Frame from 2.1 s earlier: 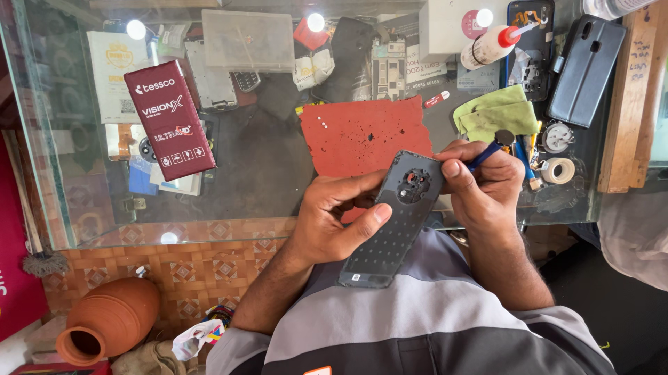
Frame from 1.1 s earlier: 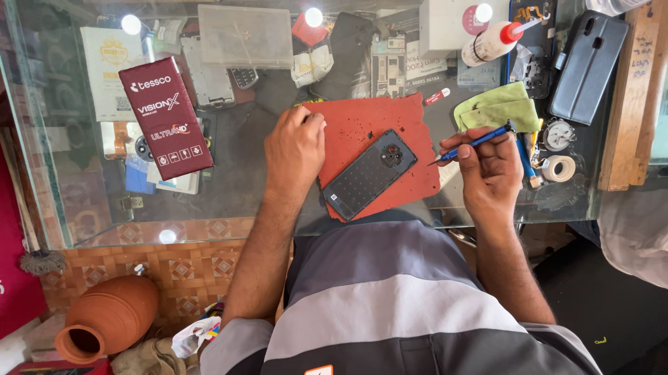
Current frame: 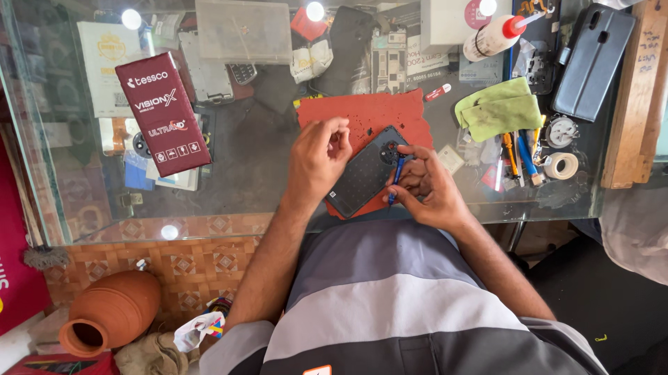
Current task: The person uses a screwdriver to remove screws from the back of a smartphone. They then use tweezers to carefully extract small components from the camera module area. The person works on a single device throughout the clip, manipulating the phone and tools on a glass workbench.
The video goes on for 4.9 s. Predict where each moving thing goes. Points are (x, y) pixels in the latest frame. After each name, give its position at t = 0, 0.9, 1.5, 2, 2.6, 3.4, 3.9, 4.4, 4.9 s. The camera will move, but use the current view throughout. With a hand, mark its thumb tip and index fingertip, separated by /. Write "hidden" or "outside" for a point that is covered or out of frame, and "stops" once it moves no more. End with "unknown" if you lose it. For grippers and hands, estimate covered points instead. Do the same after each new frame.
dark phone back panel: (367, 172) (367, 172) (367, 172) (367, 172) (367, 172) (372, 152) (369, 152) (368, 153) (364, 153)
blue precision screwdriver: (397, 177) (443, 163) (434, 173) (432, 176) (427, 176) (421, 138) (416, 137) (405, 137) (403, 132)
left hand: (345, 134)/(343, 121) (395, 166)/(385, 144) (393, 170)/(392, 161) (392, 169)/(380, 153) (396, 172)/(380, 157) (398, 184)/(378, 145) (397, 182)/(377, 147) stops
right hand: (393, 190)/(402, 146) (431, 168)/(480, 166) (421, 177)/(468, 178) (418, 180)/(465, 185) (413, 180)/(452, 183) (419, 146)/(445, 135) (412, 144)/(433, 133) (402, 142)/(420, 129) (394, 143)/(420, 129)

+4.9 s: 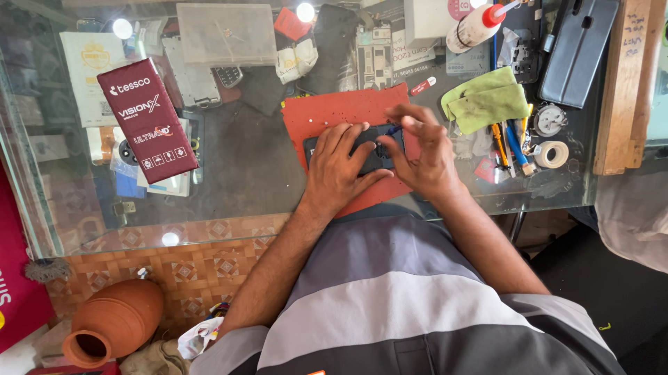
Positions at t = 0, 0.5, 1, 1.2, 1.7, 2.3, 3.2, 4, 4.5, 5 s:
blue precision screwdriver: (395, 129) (401, 130) (422, 129) (457, 135) (453, 171) (451, 177) (451, 166) (442, 172) (439, 173) (435, 175)
left hand: (389, 175)/(369, 144) (365, 152)/(360, 138) (330, 126)/(326, 118) (330, 122)/(325, 124) (388, 163)/(385, 153) (404, 174)/(393, 164) (401, 173)/(385, 164) (398, 168)/(382, 154) stops
right hand: (387, 140)/(411, 125) (385, 134)/(422, 122) (409, 133)/(447, 122) (439, 139)/(489, 129) (431, 173)/(496, 172) (428, 178)/(492, 181) (434, 172)/(491, 161) (429, 176)/(476, 174) (427, 175)/(470, 179) (424, 177)/(465, 181)

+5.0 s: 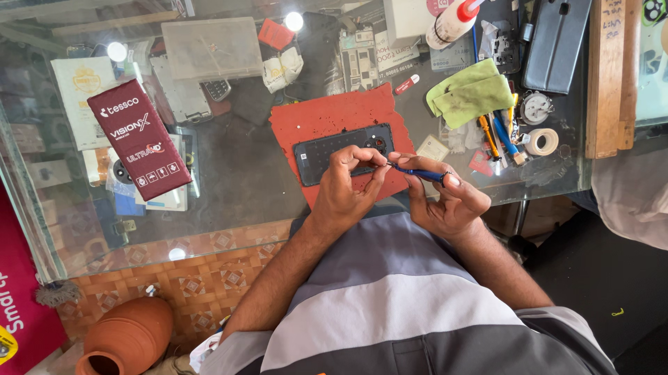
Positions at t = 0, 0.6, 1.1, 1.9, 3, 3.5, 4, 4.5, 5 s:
blue precision screwdriver: (417, 173) (414, 174) (408, 165) (399, 154) (393, 154) (398, 157) (399, 154) (416, 139) (401, 130)
left hand: (384, 169)/(364, 153) (383, 167)/(364, 153) (389, 173)/(365, 148) (378, 175)/(365, 156) (303, 131)/(297, 125) (327, 135)/(324, 135) (358, 153)/(355, 149) (360, 153)/(355, 141) (361, 153)/(360, 143)
right hand: (409, 175)/(446, 177) (398, 179)/(436, 179) (405, 171)/(436, 164) (400, 161)/(415, 144) (395, 163)/(410, 148) (381, 160)/(413, 150) (392, 154)/(414, 146) (405, 148)/(439, 131) (395, 139)/(424, 122)

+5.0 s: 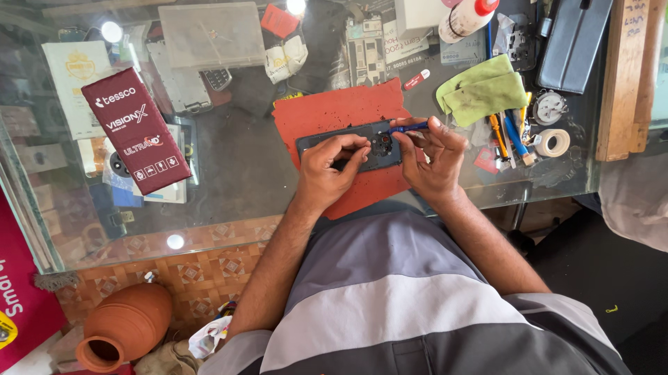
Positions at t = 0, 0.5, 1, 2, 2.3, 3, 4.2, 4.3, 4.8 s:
blue precision screwdriver: (408, 128) (390, 134) (395, 130) (408, 156) (408, 156) (402, 158) (403, 150) stops
left hand: (365, 150)/(364, 140) (364, 151)/(362, 140) (367, 153)/(364, 143) (372, 159)/(365, 145) (372, 161)/(364, 148) (373, 161)/(364, 148) (368, 154)/(364, 136) (352, 150)/(358, 134) (349, 150)/(358, 135)
right hand: (401, 136)/(432, 121) (387, 135)/(402, 128) (396, 135)/(415, 118) (397, 162)/(437, 156) (397, 162)/(437, 155) (390, 166)/(428, 157) (401, 155)/(426, 141) (401, 156)/(424, 140) (397, 157)/(416, 141)

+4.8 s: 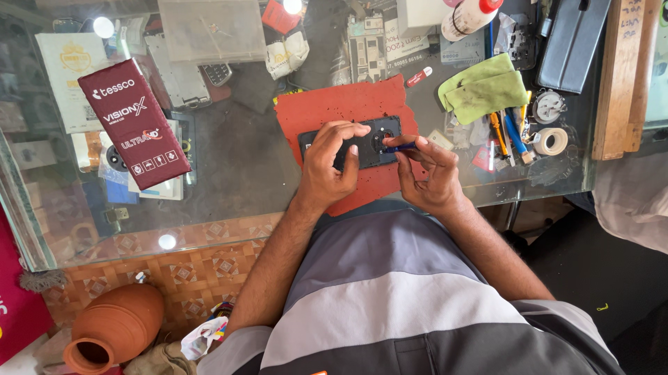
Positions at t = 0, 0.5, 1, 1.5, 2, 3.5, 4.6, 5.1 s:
dark phone back panel: (351, 146) (350, 145) (351, 144) (352, 144) (353, 145) (349, 174) (364, 195) (367, 195)
blue precision screwdriver: (400, 148) (397, 150) (394, 153) (394, 149) (409, 140) (452, 103) stops
metal tweezers: hidden hidden hidden hidden hidden hidden (484, 149) (444, 170)
left hand: (352, 146)/(361, 131) (342, 142)/(351, 134) (341, 143)/(350, 134) (336, 142)/(348, 133) (376, 162)/(374, 130) (316, 133)/(367, 129) (330, 154)/(375, 142) (337, 150)/(390, 151)
right hand: (399, 153)/(419, 137) (381, 156)/(415, 143) (376, 154)/(405, 145) (383, 147)/(406, 139) (389, 146)/(424, 127) (501, 127)/(507, 124) (437, 161)/(452, 144) (425, 166)/(431, 161)

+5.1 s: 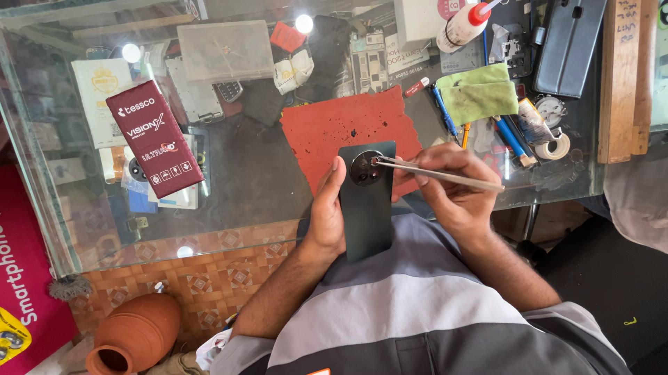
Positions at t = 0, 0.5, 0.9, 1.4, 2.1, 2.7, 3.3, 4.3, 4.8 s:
dark phone back panel: (366, 201) (370, 203) (369, 202) (371, 202) (372, 199) (367, 190) (368, 184) (317, 155) (319, 152)
metal tweezers: (438, 175) (425, 187) (423, 185) (419, 185) (410, 187) (421, 167) (410, 174) (426, 155) (422, 170)
left hand: (336, 158)/(388, 158) (331, 153)/(386, 161) (329, 153)/(382, 163) (332, 151)/(383, 162) (331, 157)/(376, 160) (337, 154)/(374, 154) (337, 150)/(359, 152) (320, 132)/(312, 110) (318, 134)/(312, 122)
right hand: (420, 171)/(426, 167) (403, 181)/(414, 182) (405, 180)/(414, 183) (400, 180)/(408, 177) (391, 177)/(402, 179) (405, 169)/(405, 173) (388, 165)/(400, 167) (420, 159)/(416, 146) (404, 168)/(410, 161)

